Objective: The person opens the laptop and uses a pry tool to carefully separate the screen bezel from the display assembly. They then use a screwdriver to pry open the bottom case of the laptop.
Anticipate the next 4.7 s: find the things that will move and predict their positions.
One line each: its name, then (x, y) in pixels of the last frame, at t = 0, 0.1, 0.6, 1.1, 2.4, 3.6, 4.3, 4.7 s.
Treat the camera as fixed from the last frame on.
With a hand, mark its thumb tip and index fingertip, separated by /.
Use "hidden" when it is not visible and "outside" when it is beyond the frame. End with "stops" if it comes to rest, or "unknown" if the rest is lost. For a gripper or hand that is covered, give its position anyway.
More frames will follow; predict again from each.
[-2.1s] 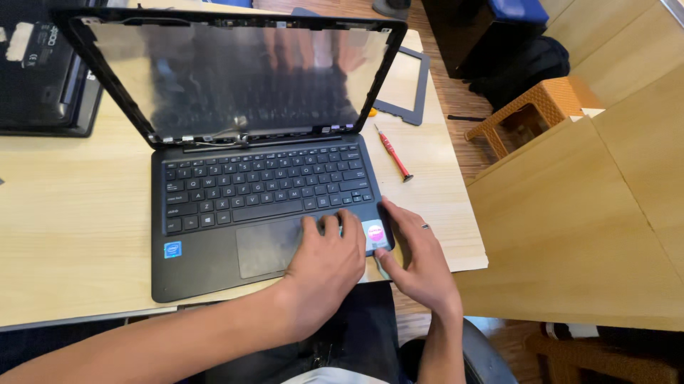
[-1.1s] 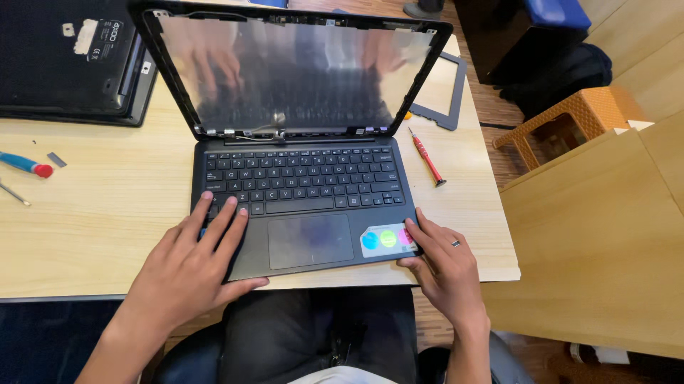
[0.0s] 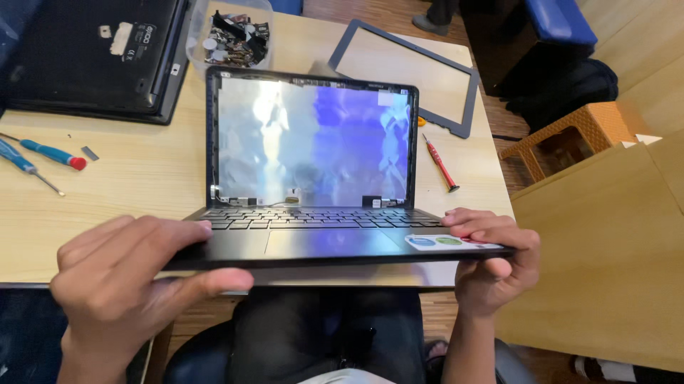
black Asus laptop with bezel removed: (312, 197) (314, 199) (331, 165) (327, 154) (237, 160) (315, 147) (315, 147) (317, 140)
blue screwdriver with red cap: (21, 162) (21, 162) (21, 162) (21, 162) (21, 162) (1, 154) (405, 234) (534, 111)
left hand: (253, 274)/(201, 240) (256, 242)/(204, 221) (246, 147)/(206, 139) (223, 109)/(206, 102) (191, 103)/(185, 102) (37, 202)/(26, 211) (306, 261)/(301, 261) (357, 138)/(341, 97)
right hand: (500, 268)/(482, 236) (507, 237)/(485, 214) (503, 149)/(475, 159) (500, 138)/(468, 152) unknown

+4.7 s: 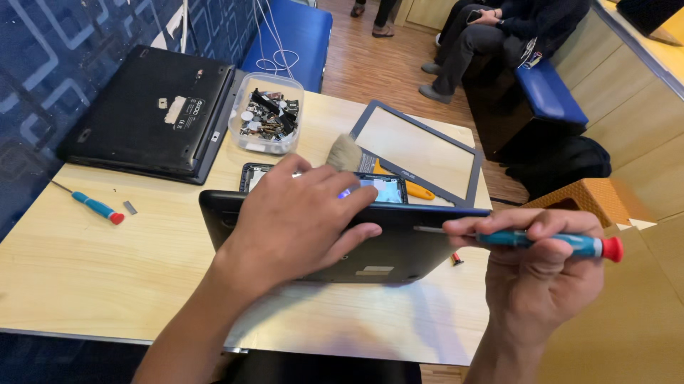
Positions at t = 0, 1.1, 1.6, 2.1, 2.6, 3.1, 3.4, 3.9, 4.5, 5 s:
black Asus laptop with bezel removed: (342, 224) (318, 215) (317, 216) (313, 222) (312, 227) (305, 233) (308, 243) (321, 247) (328, 247) (343, 257)
blue screwdriver with red cap: (529, 240) (467, 236) (414, 287) (466, 242) (438, 306) (470, 213) (454, 194) (515, 305) (538, 325) (554, 327)
left hand: (378, 228)/(366, 192) (374, 234)/(358, 201) (368, 236)/(351, 219) (347, 238)/(342, 239) (351, 229)/(350, 228) (363, 231)/(348, 243) (365, 245)/(336, 262) (367, 236)/(351, 238) (383, 269)/(374, 272) (408, 263)/(398, 262)
right hand: (555, 246)/(535, 230) (455, 229)/(484, 222) (425, 250)/(440, 263) (450, 195)/(470, 218) (451, 275)/(464, 291) (441, 171)/(457, 211) (412, 162)/(440, 202) (519, 257)/(536, 279) (547, 289)/(564, 314) (561, 292)/(573, 314)

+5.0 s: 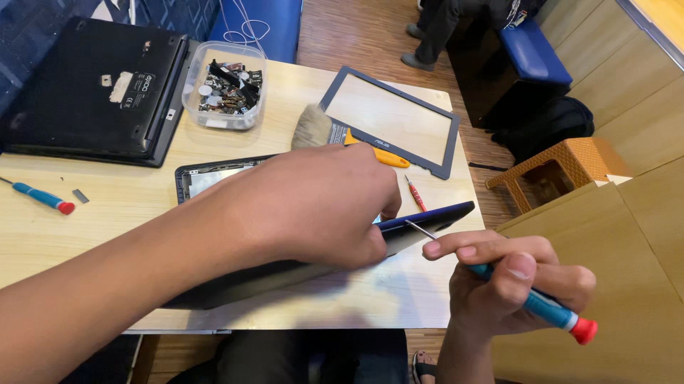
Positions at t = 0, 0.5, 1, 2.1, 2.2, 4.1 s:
black Asus laptop with bezel removed: (299, 235) (300, 237) (302, 240) (298, 236) (299, 237) (299, 210)
blue screwdriver with red cap: (513, 290) (517, 293) (516, 302) (489, 321) (521, 299) (587, 316)
left hand: (363, 235)/(357, 235) (382, 235)/(351, 231) (386, 230)/(363, 228) (372, 241)/(356, 241) (378, 248)/(363, 247) (371, 250)/(362, 249)
right hand: (520, 254)/(534, 275) (523, 257)/(540, 281) (512, 249)/(464, 268) (506, 285)/(508, 304) (514, 254)/(524, 276) (586, 301)/(560, 293)

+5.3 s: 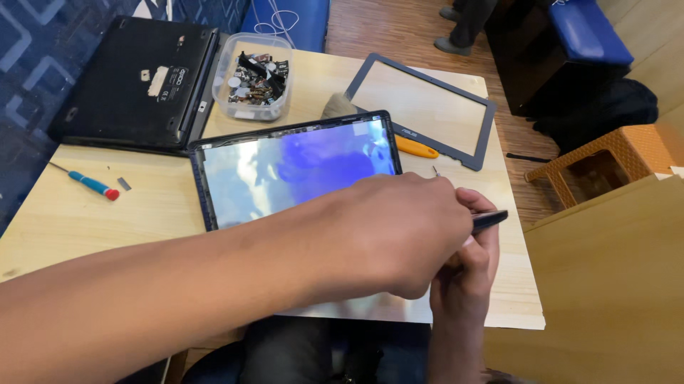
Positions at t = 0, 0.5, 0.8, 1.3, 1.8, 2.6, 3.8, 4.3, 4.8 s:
black Asus laptop with bezel removed: (315, 203) (309, 205) (301, 221) (296, 230) (303, 217) (302, 205) (269, 168) (243, 196) (218, 195)
blue screwdriver with red cap: hidden hidden hidden hidden hidden hidden (380, 261) (388, 216) (382, 245)
left hand: (410, 258)/(415, 267) (400, 267)/(407, 277) (392, 292)/(404, 292) (388, 316)/(396, 314) (305, 348)/(290, 283) (318, 298)/(301, 265) (205, 221)/(191, 202) (186, 227)/(182, 221) (179, 227)/(177, 223)
right hand: (458, 238)/(463, 194) (446, 240)/(492, 214) (441, 262)/(499, 228) (437, 290)/(494, 258) (406, 310)/(464, 296) (407, 302)/(461, 283) (388, 269)/(375, 252) (450, 225)/(434, 193) (395, 305)/(417, 222)

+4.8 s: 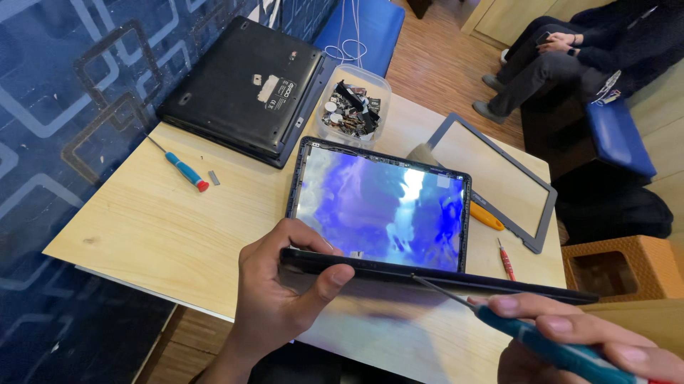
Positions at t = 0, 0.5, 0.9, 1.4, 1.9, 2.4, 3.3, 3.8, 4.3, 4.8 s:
black Asus laptop with bezel removed: (385, 245) (380, 248) (390, 239) (389, 240) (377, 247) (385, 279) (386, 279) (378, 278) (383, 269) (398, 275)
blue screwdriver with red cap: (529, 336) (466, 349) (421, 337) (449, 325) (533, 232) (522, 360) (488, 358) (514, 244) (495, 225) (471, 212)
left hand: (347, 269)/(328, 257) (326, 231)/(302, 265) (319, 223)/(298, 264) (321, 220)/(296, 261) (326, 234)/(303, 273) (309, 225)/(284, 271) (310, 246)/(278, 288) (315, 247)/(293, 283) (422, 282)/(414, 256) (430, 304)/(423, 265)
right hand: outside/(600, 335) (510, 378)/(476, 330) outside/(426, 337) (464, 350)/(461, 327) (569, 223)/(583, 196) (586, 366)/(504, 330) (500, 368)/(504, 343) (541, 242)/(542, 211) (524, 202)/(525, 190) (486, 171)/(491, 180)

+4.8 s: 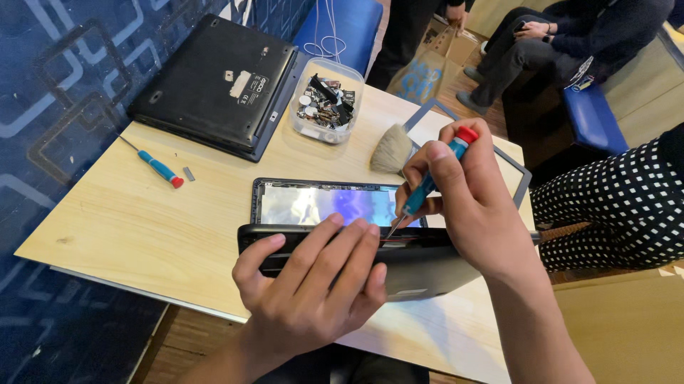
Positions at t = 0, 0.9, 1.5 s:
black Asus laptop with bezel removed: (353, 243) (400, 259) (381, 239)
blue screwdriver with red cap: (425, 185) (681, 282) (495, 216)
left hand: (381, 267)/(378, 234) (399, 275)/(375, 266) (370, 191)/(354, 195)
right hand: (436, 144)/(443, 153) (633, 262)/(638, 251) (476, 208)/(471, 222)

